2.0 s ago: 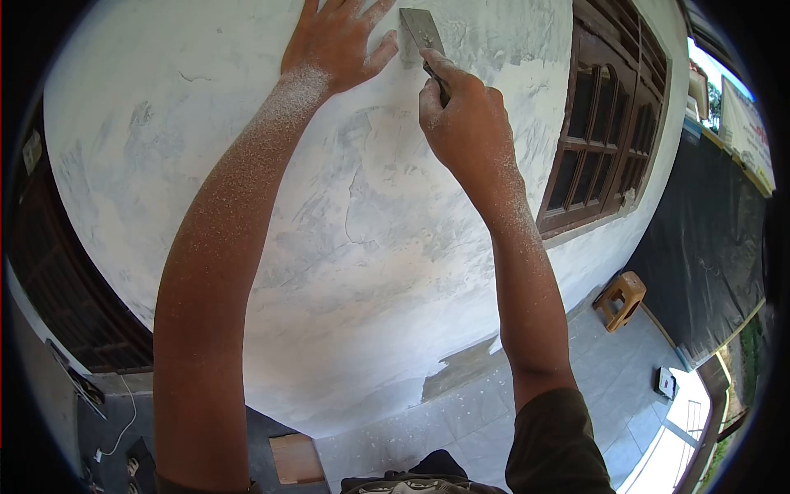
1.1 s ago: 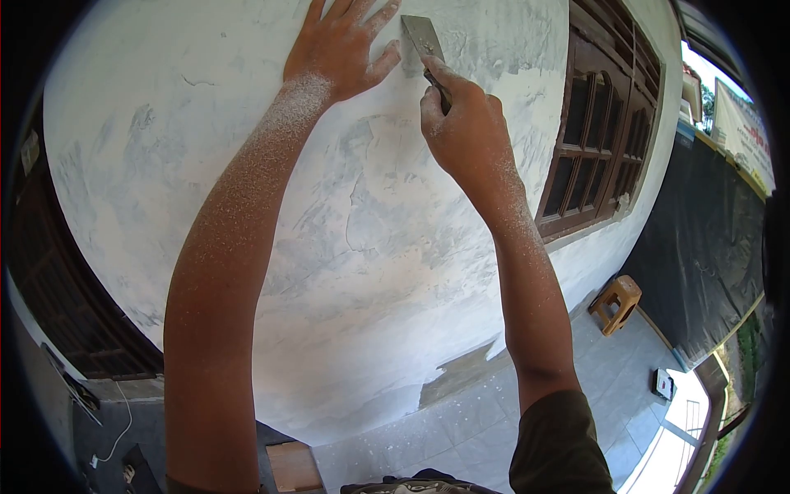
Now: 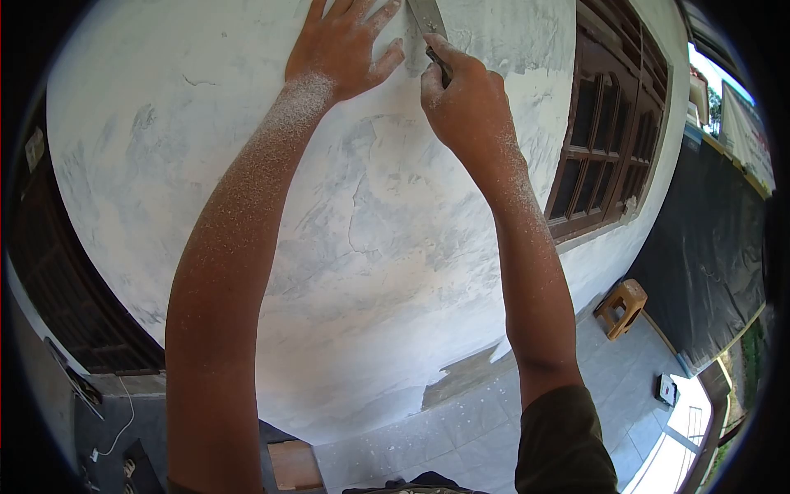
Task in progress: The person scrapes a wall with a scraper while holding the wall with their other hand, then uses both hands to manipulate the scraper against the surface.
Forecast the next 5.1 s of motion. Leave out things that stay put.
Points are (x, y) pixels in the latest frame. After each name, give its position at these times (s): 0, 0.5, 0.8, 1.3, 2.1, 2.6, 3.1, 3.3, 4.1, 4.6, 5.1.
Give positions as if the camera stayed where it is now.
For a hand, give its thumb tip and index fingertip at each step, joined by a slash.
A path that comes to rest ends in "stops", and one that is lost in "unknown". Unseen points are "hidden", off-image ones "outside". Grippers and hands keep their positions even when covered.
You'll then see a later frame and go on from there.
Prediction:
metal scraper with dark handle: (433, 32) (432, 53) (432, 54) (430, 29) (431, 49) (431, 33) (431, 32) (430, 46) (428, 22) (430, 46) (431, 26)
right hand: (435, 76)/(434, 51) (434, 93)/(431, 66) (434, 95)/(433, 70) (432, 71)/(431, 46) (432, 85)/(433, 59) (431, 71)/(430, 45) (436, 79)/(434, 55) (432, 82)/(433, 56) (429, 63)/(430, 39) (432, 88)/(433, 62) (431, 63)/(430, 39)

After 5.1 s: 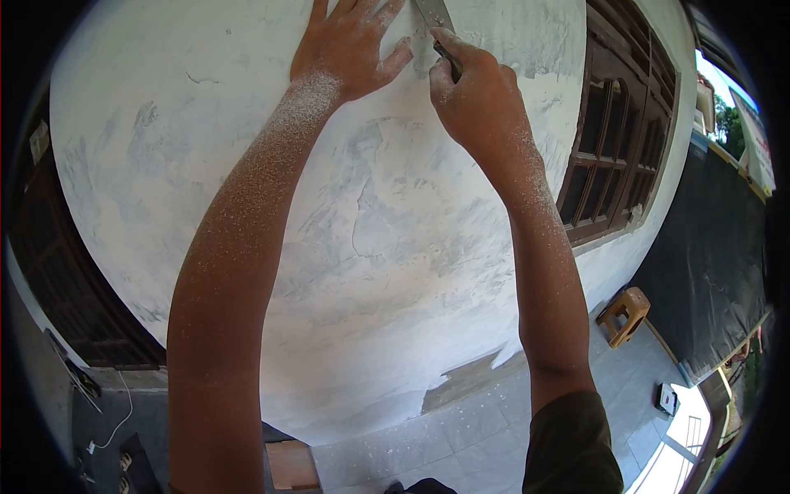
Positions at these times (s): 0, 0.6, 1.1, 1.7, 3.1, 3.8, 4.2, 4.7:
right hand: (441, 65)/(440, 40) (442, 62)/(441, 36) (444, 75)/(441, 52) (447, 78)/(443, 54) (440, 67)/(437, 42) (434, 60)/(432, 38) (423, 54)/(419, 25) (450, 47)/(439, 12)

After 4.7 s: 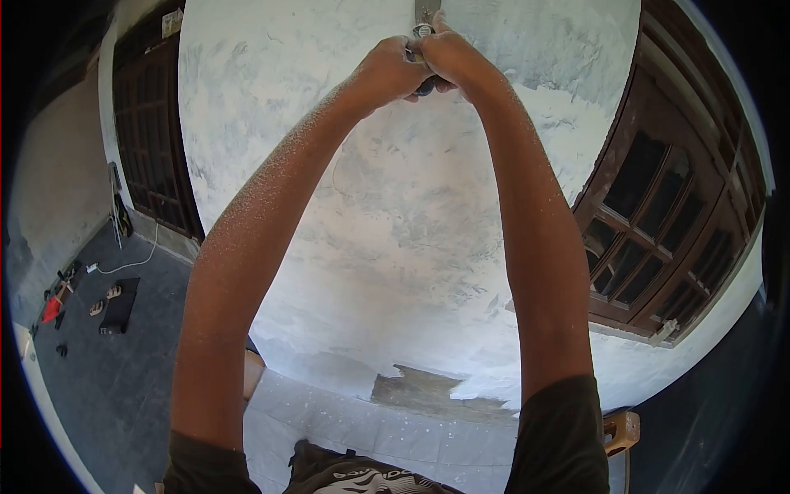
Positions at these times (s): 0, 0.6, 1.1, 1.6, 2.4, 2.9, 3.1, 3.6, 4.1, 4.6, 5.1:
metal scraper with dark handle: (425, 31) (410, 33) (413, 30) (417, 30) (416, 19) (415, 35) (419, 18) (415, 31) (419, 12) (415, 34) (418, 18)
left hand: (439, 69)/(426, 65) (416, 51)/(389, 51) (420, 46)/(392, 50) (424, 46)/(398, 46) (422, 41)/(400, 43) (419, 54)/(398, 56) (422, 39)/(400, 42) (412, 56)/(398, 48) (425, 37)/(401, 37) (422, 49)/(399, 48) (425, 40)/(403, 43)
right hand: (419, 42)/(441, 18) (471, 31)/(483, 1) (466, 38)/(472, 7) stops

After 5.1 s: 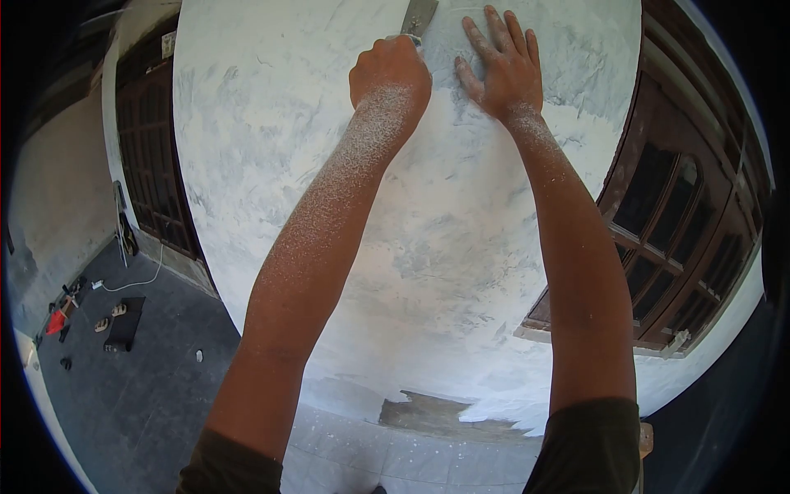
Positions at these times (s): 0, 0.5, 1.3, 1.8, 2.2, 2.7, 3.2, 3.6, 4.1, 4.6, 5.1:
left hand: (420, 59)/(397, 62) (416, 72)/(392, 75) (411, 61)/(396, 57) (422, 55)/(397, 56) (408, 69)/(399, 62) (420, 48)/(397, 48) (406, 68)/(395, 56) (402, 67)/(395, 59) (408, 55)/(399, 48) (417, 61)/(395, 61) (420, 48)/(398, 50)

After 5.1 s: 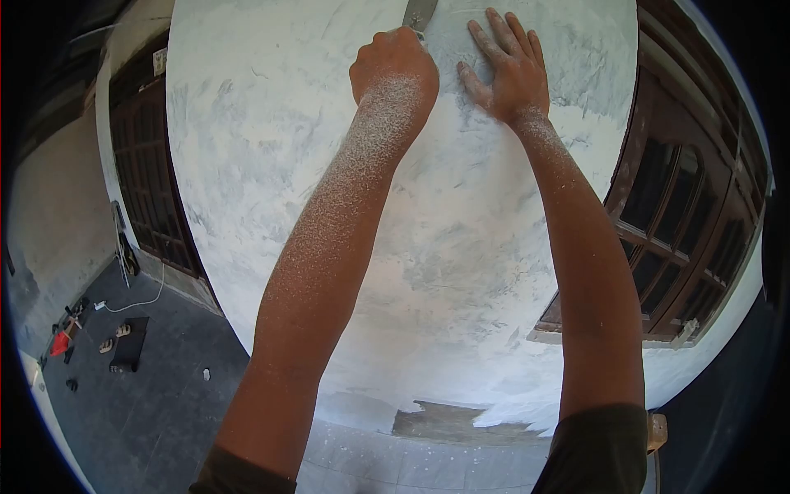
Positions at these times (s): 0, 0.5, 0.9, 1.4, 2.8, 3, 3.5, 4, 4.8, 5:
metal scraper with dark handle: (413, 30) (411, 49) (412, 37) (414, 32) (413, 42) (413, 28) (416, 42) (416, 40) (415, 29) (414, 38)
left hand: (422, 53)/(399, 56) (418, 70)/(393, 68) (419, 62)/(399, 60) (421, 62)/(404, 59) (417, 69)/(401, 66) (419, 56)/(403, 58) (418, 73)/(409, 65) (426, 62)/(404, 63) stops

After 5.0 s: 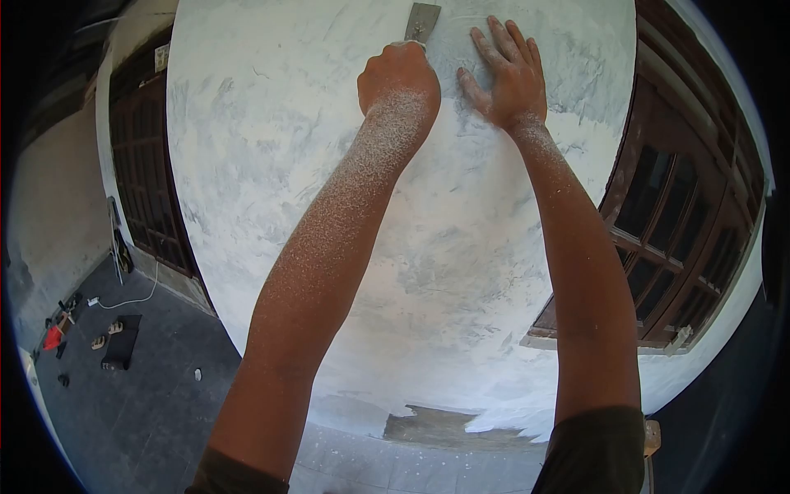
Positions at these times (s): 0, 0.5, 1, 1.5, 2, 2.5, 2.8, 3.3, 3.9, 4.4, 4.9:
metal scraper with dark handle: (415, 42) (416, 33) (416, 41) (419, 19) (419, 30) (420, 24) (420, 36) (421, 4) (419, 21) (417, 3) (410, 32)
left hand: (420, 63)/(403, 63) (424, 58)/(404, 57) (422, 67)/(402, 62) (426, 48)/(408, 43) (418, 54)/(411, 47) (426, 56)/(406, 48) (424, 58)/(408, 53) (428, 35)/(409, 31) (422, 48)/(404, 38) (415, 34)/(402, 28) (411, 53)/(395, 47)

